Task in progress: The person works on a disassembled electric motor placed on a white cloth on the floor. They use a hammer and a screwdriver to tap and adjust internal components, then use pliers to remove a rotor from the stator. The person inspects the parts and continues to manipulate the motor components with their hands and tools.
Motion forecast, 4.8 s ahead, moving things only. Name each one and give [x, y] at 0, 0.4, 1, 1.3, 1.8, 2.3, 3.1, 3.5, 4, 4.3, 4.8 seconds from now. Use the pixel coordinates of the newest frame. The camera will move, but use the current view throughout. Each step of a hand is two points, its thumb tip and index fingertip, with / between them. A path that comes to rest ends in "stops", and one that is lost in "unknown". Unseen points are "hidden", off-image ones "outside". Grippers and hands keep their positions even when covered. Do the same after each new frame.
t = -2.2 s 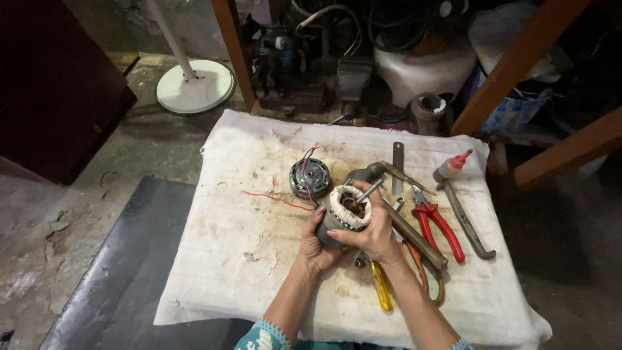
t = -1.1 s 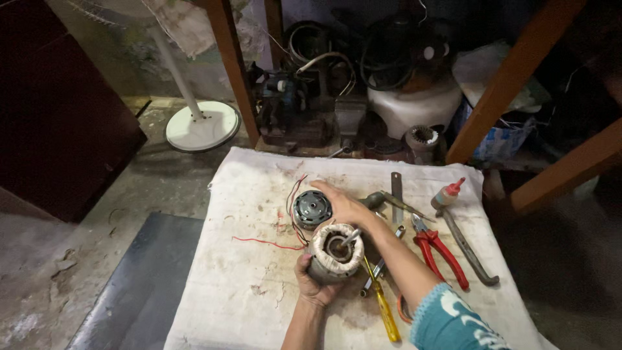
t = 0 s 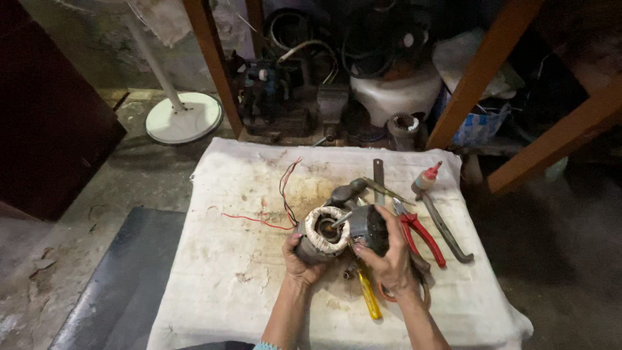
dark round motor end cap: [368, 229] [373, 248] [353, 269] stops
rotor with steel shaft: [329, 229] [324, 221] [314, 224] [318, 229] [322, 229] [326, 222] [339, 226] [328, 218] stops
left hand: [297, 236]/[324, 216] [291, 230]/[317, 215] [282, 229]/[311, 211] [284, 233]/[313, 214] [287, 228]/[321, 216] [295, 229]/[319, 208] [310, 230]/[324, 219] [300, 225]/[318, 214] stops
right hand: [362, 246]/[378, 206] [369, 270]/[375, 220] [314, 265]/[313, 194] [318, 268]/[317, 196] [323, 225]/[318, 222] [333, 214]/[336, 208] [358, 234]/[357, 230] [348, 226]/[347, 215] [352, 228]/[351, 221] [342, 222]/[345, 219] [352, 226]/[351, 217]

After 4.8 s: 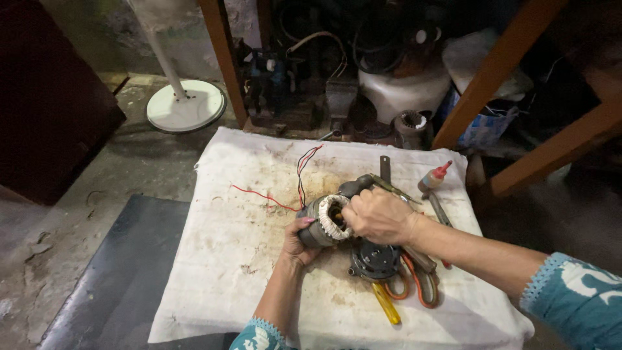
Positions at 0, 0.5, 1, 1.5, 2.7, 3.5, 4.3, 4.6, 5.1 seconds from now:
rotor with steel shaft: [339, 215] [339, 215] [338, 212] [332, 208] [337, 206] [342, 186] hidden hidden hidden
left hand: [309, 218]/[325, 210] [309, 222]/[326, 208] [310, 220]/[326, 208] [297, 208]/[323, 200] [309, 216]/[326, 204] [326, 222]/[321, 210] [303, 223]/[309, 203] [311, 236]/[309, 209] [310, 236]/[304, 206]
right hand: [360, 223]/[359, 213] [347, 216]/[357, 213] [356, 221]/[354, 213] [345, 230]/[355, 162] [319, 239]/[337, 188] [318, 247]/[337, 193] [339, 230]/[332, 195] [344, 222]/[331, 195] [342, 220]/[329, 195]

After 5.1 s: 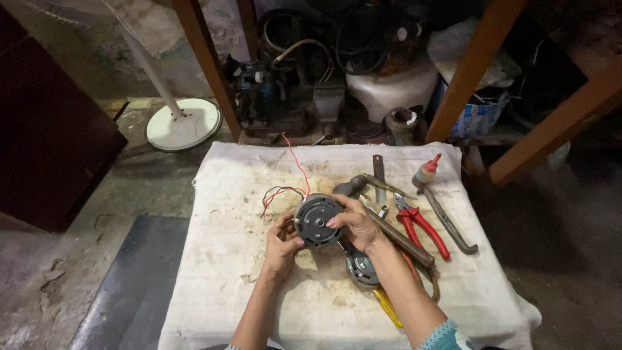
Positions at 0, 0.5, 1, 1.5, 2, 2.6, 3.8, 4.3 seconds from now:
dark round motor end cap: [362, 269] [362, 269] [362, 269] [362, 269] [371, 279] [367, 253] stops
rotor with steel shaft: hidden [328, 183] [324, 196] [322, 222] stops
red-handled pliers: [414, 222] [414, 222] [414, 222] [414, 222] [414, 222] [414, 222] [345, 200] [343, 190]
left hand: [306, 241]/[298, 212] [297, 255]/[302, 205] [293, 245]/[252, 232] [328, 255]/[310, 199] [348, 243]/[305, 212] [342, 239]/[310, 201] [344, 231]/[308, 201] [346, 230]/[309, 202]
right hand: [335, 222]/[321, 198] [325, 241]/[328, 190] [321, 232]/[315, 205] [330, 261]/[316, 234] [363, 299]/[368, 249] [379, 249]/[394, 228] [353, 223]/[351, 186] [356, 215]/[352, 178]

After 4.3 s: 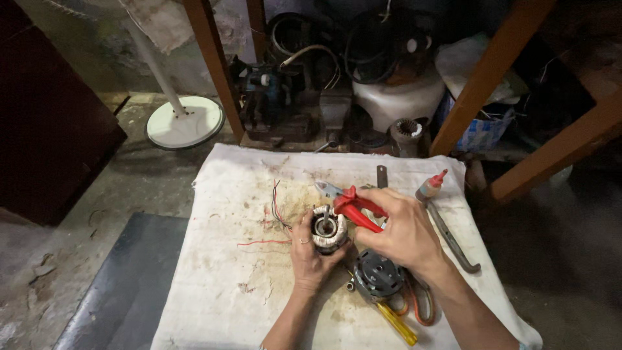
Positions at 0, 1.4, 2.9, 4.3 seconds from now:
red-handled pliers: [351, 204] [365, 234] [342, 227] [363, 202]
right hand: [362, 229]/[359, 191] [364, 234]/[353, 225] [357, 250]/[349, 226] [371, 224]/[359, 206]

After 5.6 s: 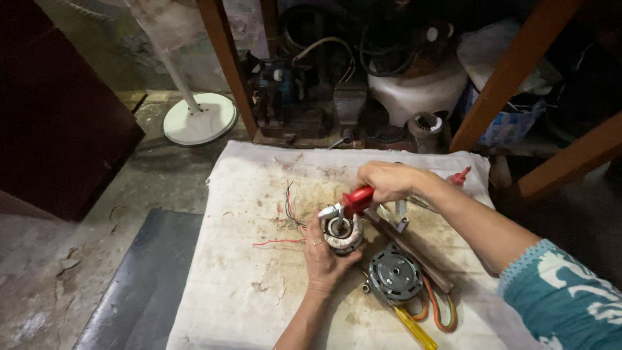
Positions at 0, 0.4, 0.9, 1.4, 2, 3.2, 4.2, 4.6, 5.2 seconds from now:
rotor with steel shaft: [339, 228] [339, 228] [339, 228] [339, 228] [339, 228] [340, 222] [424, 250] [449, 262] [439, 257]
red-handled pliers: [355, 199] [360, 178] [362, 215] [362, 220] [370, 196] [431, 233] stops
left hand: [363, 246]/[318, 209] [363, 246]/[318, 209] [361, 249]/[317, 209] [361, 247]/[318, 208] [363, 247]/[317, 210] [361, 251]/[320, 212] [357, 250]/[315, 212] [367, 253]/[331, 224] [420, 274]/[419, 256]
right hand: [378, 200]/[354, 200] [370, 193]/[357, 180] [378, 212]/[364, 202] [384, 218]/[366, 205] [388, 204]/[372, 189] [346, 201]/[339, 200] [486, 238]/[475, 238] [519, 248]/[505, 247] [500, 250]/[488, 246]

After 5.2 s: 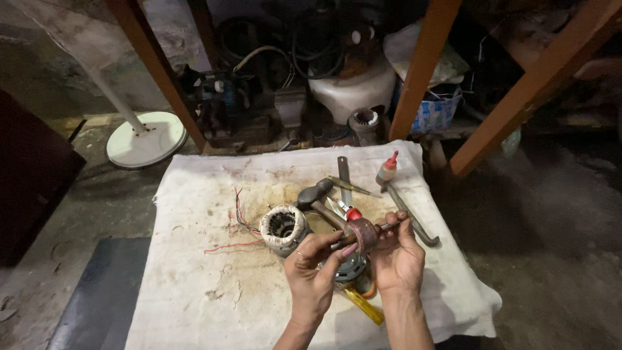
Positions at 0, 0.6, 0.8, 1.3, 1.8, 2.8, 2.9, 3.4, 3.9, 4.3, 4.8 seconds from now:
rotor with steel shaft: [362, 234] [364, 235] [364, 235] [361, 234] [336, 233] [374, 205] [372, 207] [358, 221] [346, 221] stops
left hand: [345, 251]/[342, 235] [343, 251]/[340, 238] [346, 253]/[343, 239] [344, 251]/[340, 239] [318, 241]/[316, 229] [266, 261]/[273, 272] [266, 262]/[274, 271] [272, 261]/[273, 262] [266, 262]/[273, 264] [257, 248]/[265, 241] [263, 242]/[272, 234]
right hand: [411, 219]/[402, 218] [415, 218]/[406, 217] [413, 217]/[404, 216] [409, 216]/[400, 215] [365, 235]/[366, 227] [389, 216]/[389, 214] [386, 220]/[388, 218] [377, 229]/[379, 225] [282, 268]/[279, 192] [287, 244]/[286, 220] [295, 230]/[291, 217]

